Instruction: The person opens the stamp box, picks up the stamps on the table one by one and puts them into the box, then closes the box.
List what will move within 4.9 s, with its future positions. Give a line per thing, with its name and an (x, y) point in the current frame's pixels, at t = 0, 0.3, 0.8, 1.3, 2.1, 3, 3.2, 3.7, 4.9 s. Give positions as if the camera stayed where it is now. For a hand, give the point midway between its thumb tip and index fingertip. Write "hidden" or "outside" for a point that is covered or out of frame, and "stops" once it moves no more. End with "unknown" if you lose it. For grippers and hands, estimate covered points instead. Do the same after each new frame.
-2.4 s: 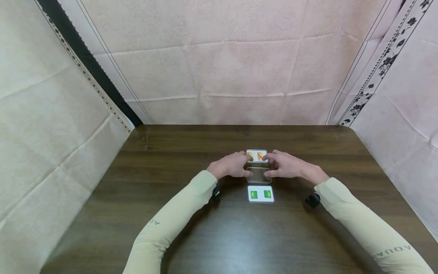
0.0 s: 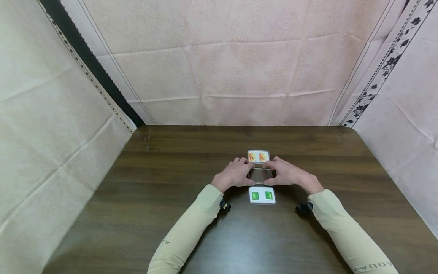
clear plastic box lid: (261, 176) (260, 176) (260, 176) (260, 176) (260, 177) (261, 182) (261, 184) (261, 189) (261, 194)
left hand: (253, 176) (253, 176) (252, 176) (252, 177) (253, 179) (254, 184) (254, 185) (253, 190) (254, 195)
right hand: (262, 176) (262, 176) (262, 176) (262, 176) (261, 180) (263, 185) (264, 187) (264, 192) (264, 196)

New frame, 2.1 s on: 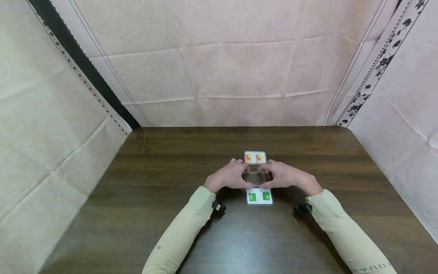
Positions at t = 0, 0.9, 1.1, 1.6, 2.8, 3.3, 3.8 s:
clear plastic box lid: (257, 178) (258, 183) (258, 185) (258, 190) (258, 195) stops
left hand: (250, 180) (251, 185) (251, 187) (250, 191) (251, 196) stops
right hand: (258, 180) (260, 186) (260, 188) (261, 193) (261, 197) stops

